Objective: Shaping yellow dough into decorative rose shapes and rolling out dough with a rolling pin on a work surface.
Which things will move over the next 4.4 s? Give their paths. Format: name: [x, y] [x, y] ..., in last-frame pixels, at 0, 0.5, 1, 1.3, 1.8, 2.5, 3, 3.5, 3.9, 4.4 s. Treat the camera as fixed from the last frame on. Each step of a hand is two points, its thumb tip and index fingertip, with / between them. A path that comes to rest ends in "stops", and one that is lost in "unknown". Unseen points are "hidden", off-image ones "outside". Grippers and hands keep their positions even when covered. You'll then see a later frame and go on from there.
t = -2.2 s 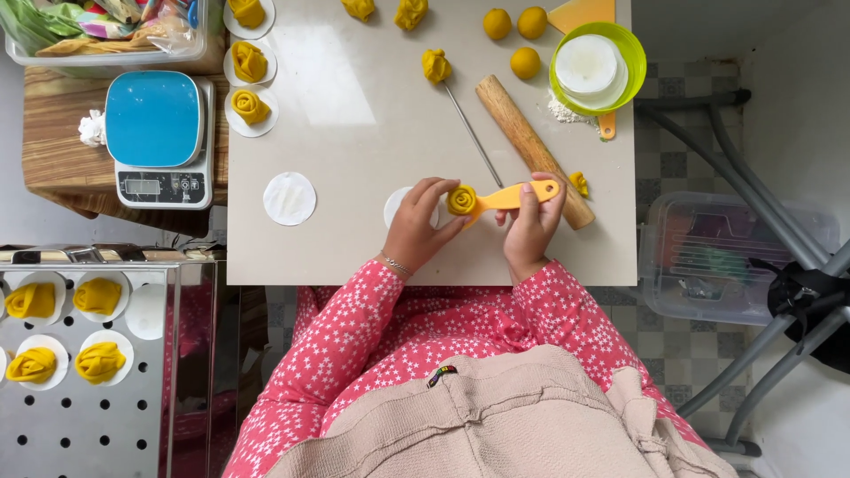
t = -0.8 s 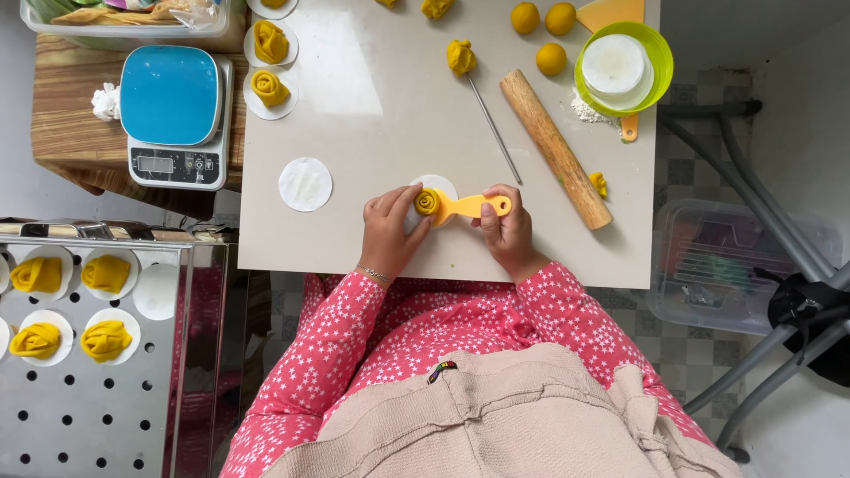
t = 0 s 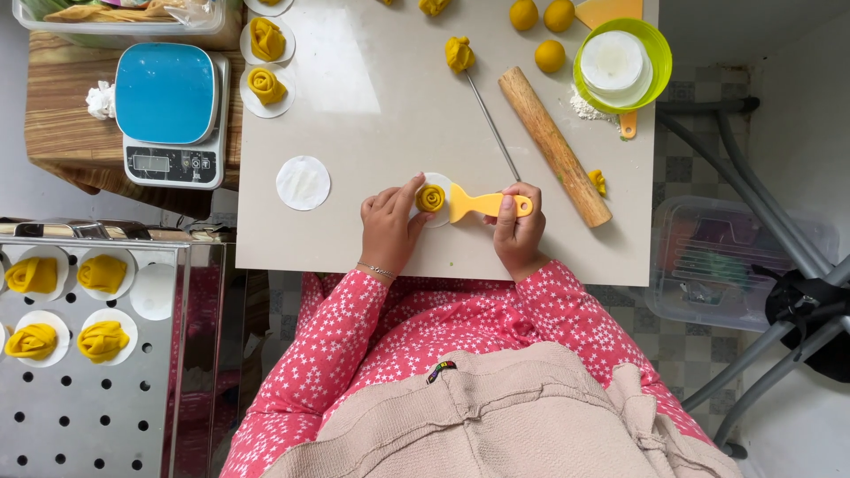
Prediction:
small yellow dough rose: [430, 198] [432, 194] [430, 192] [430, 192] [430, 192] [430, 192] [430, 192] [430, 192] [430, 192] [364, 144]
round white paper liner: [432, 199] [432, 199] [432, 199] [432, 199] [432, 199] [432, 199] [432, 199] [432, 199] [432, 199] [364, 147]
small orange plastic scraper: [489, 204] [503, 196] [509, 185] [497, 198] stops
left hand: [431, 213]/[420, 177] [428, 210]/[422, 180] [421, 234]/[414, 214] [423, 246]/[417, 219] [424, 246]/[417, 217] [426, 247]/[418, 215] [427, 245]/[419, 213] [428, 254]/[429, 222] [425, 247]/[421, 212] [389, 201]/[369, 172]
right hand: [509, 201]/[507, 190] [528, 195]/[528, 183] [526, 208]/[522, 195] [514, 240]/[500, 227] [512, 243]/[501, 228] [510, 244]/[505, 227] [511, 242]/[504, 225] [511, 239]/[504, 220] [483, 243]/[479, 215] [406, 224]/[402, 183]

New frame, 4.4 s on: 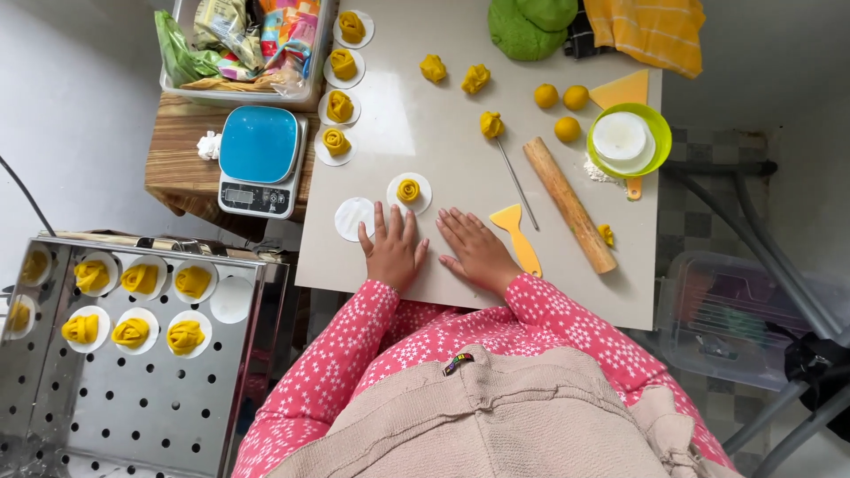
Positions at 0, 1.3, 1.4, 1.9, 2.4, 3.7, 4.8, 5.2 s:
small yellow dough rose: [408, 191] [336, 181] stops
round white paper liner: [409, 194] [338, 184] stops
round white paper liner: [356, 219] [328, 231] [329, 231] [352, 246] [405, 239] [414, 232] [414, 232] [408, 229]
small orange plastic scraper: [518, 239] [518, 239] [518, 239] [518, 239] [517, 237] [558, 247] stops
piece of yellow dough: [567, 130] [567, 130] [567, 130] [567, 130] [567, 130] [567, 130] [571, 123] [483, 218]
left hand: [426, 239]/[411, 214] [375, 212]/[338, 201] [375, 211]/[337, 201] [400, 238]/[357, 222] [452, 261]/[430, 224] [494, 233]/[490, 199] [500, 241]/[502, 201] [441, 263]/[423, 228]
right hand: [438, 259]/[437, 225] [413, 237]/[407, 205] [414, 237]/[407, 204] [415, 236]/[405, 205] [478, 263]/[476, 229] [536, 250]/[533, 235] [563, 137]/[572, 114] [478, 230]/[477, 207]

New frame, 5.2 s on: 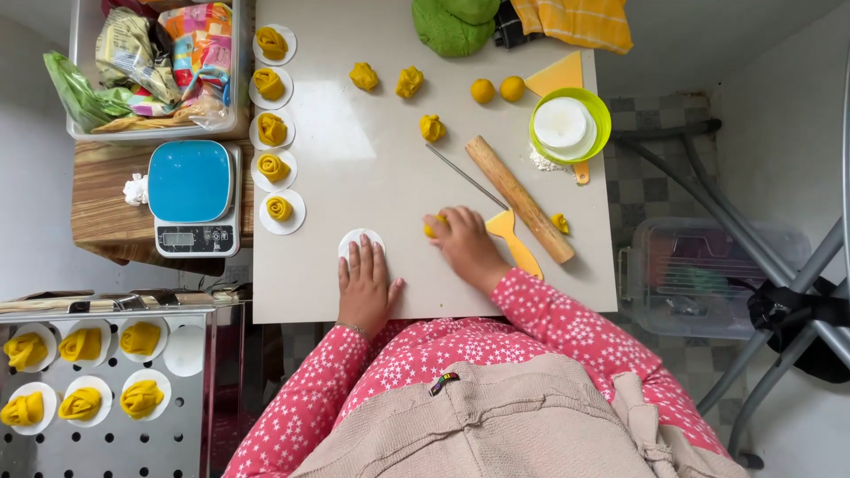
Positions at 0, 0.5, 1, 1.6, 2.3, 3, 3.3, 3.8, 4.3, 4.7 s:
small orange plastic scraper: [515, 244] [515, 244] [504, 255] [413, 191] [401, 175] stops
thin metal skewer: [467, 177] [467, 177] [467, 177] [467, 177] [467, 177] [436, 160] stops
piece of yellow dough: [436, 227] [438, 250] [441, 245] [442, 250] [444, 250] [444, 248] [444, 243] [440, 251] stops
wooden rolling pin: [519, 199] [519, 199] [519, 199] [519, 199] [519, 199] [519, 199] [519, 202] [518, 194] [453, 247] [450, 247]
left hand: [401, 279]/[378, 245] [434, 280]/[419, 243] [447, 258]/[455, 239] [448, 260]/[449, 240] [448, 260]/[453, 238] [450, 262]/[451, 230] [453, 263]/[459, 236] [455, 260]/[450, 226] [422, 260]/[417, 229] [438, 258]/[410, 247]
right hand: [433, 240]/[427, 217] [451, 257]/[448, 233] [506, 266]/[502, 254] [421, 204]/[411, 193] [442, 202]/[431, 180] [434, 186]/[429, 161] [484, 188]/[481, 166] [511, 205]/[526, 184] [454, 261]/[445, 238] [464, 237]/[484, 243]

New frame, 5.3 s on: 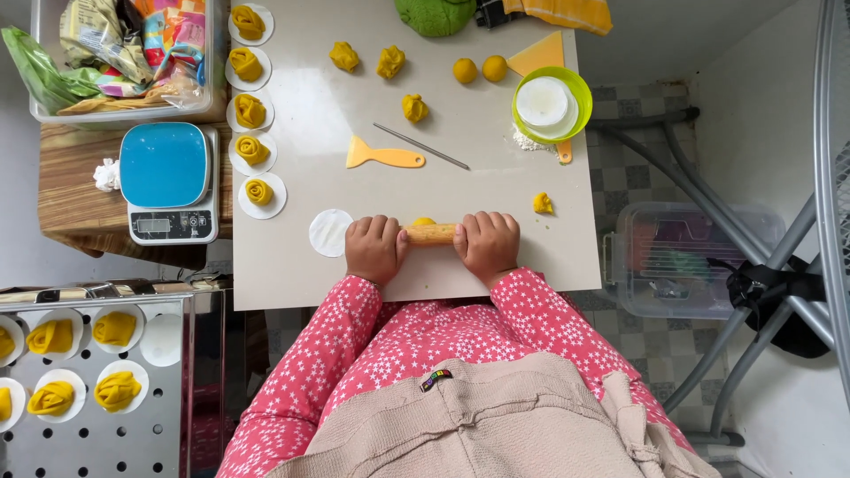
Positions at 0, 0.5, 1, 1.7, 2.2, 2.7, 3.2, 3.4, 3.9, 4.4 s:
left hand: [404, 232]/[394, 230] [398, 225]/[389, 232] [396, 219]/[390, 228] [392, 206]/[388, 188] [398, 244]/[387, 214] [396, 214]/[384, 191] [403, 247]/[381, 215] [404, 227]/[381, 199] [399, 229]/[378, 202] [400, 210]/[379, 187]
right hand: [458, 226]/[470, 232] [453, 215]/[464, 226] [457, 210]/[466, 227] [454, 202]/[451, 177] [452, 240]/[450, 208] [449, 213]/[449, 184] [449, 242]/[451, 208] [450, 227]/[450, 195] [450, 226]/[451, 194] [451, 208]/[449, 181]

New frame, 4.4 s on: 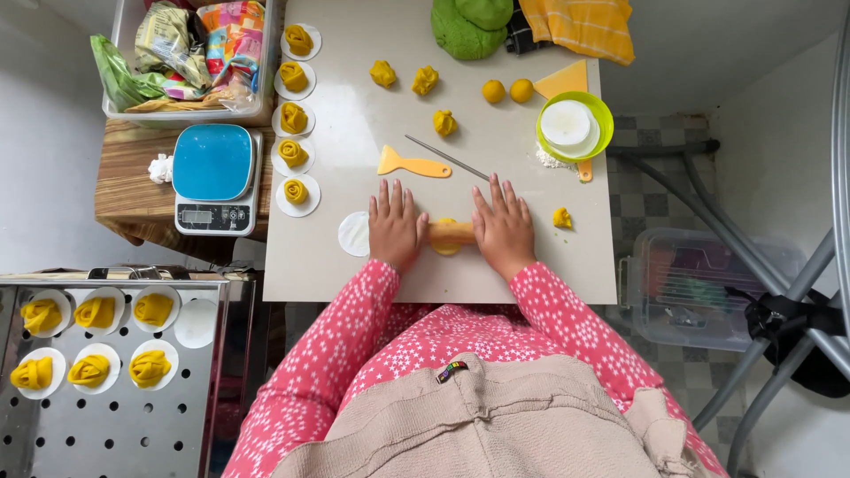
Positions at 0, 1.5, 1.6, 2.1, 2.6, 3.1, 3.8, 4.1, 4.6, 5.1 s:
wooden rolling pin: [450, 232] [447, 238] [446, 230] [447, 240] [448, 219] [447, 239] [447, 227] [446, 234] [447, 213] [447, 232]
left hand: [427, 215]/[408, 192] [421, 226]/[403, 201] [424, 207]/[404, 185] [420, 235]/[401, 209] [419, 191]/[401, 171] [423, 241]/[400, 209] [422, 209]/[404, 186] [421, 234]/[400, 204] [426, 184]/[406, 164] [425, 234]/[406, 203]
right hand: [475, 215]/[474, 191] [471, 231]/[476, 203] [475, 212]/[480, 185] [471, 237]/[476, 207] [478, 191]/[484, 163] [471, 237]/[477, 207] [473, 216]/[480, 187] [470, 230]/[475, 200] [475, 186]/[481, 157] [468, 231]/[476, 200]

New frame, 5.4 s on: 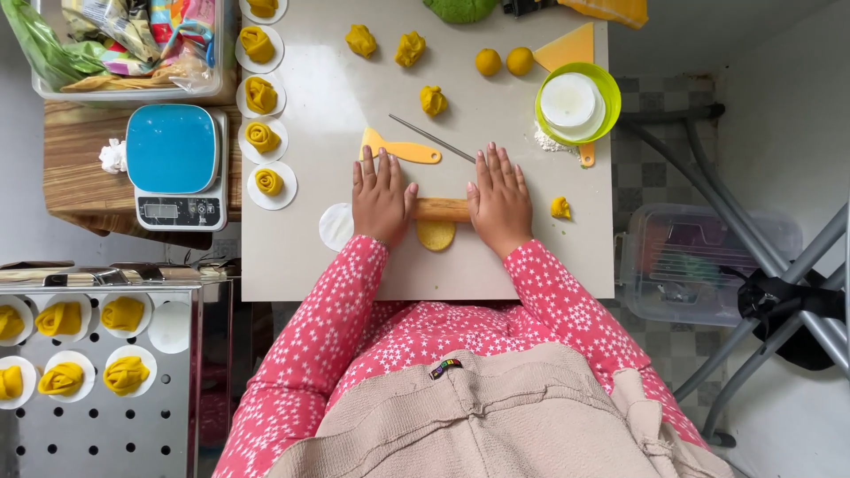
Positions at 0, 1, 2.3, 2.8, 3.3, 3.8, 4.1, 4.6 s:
left hand: [416, 185]/[393, 158] [416, 210]/[401, 181] [414, 226]/[396, 192] [413, 204]/[397, 173] stops
right hand: [470, 188]/[478, 157] [469, 209]/[475, 183] [468, 218]/[473, 186] [470, 199]/[473, 173] stops

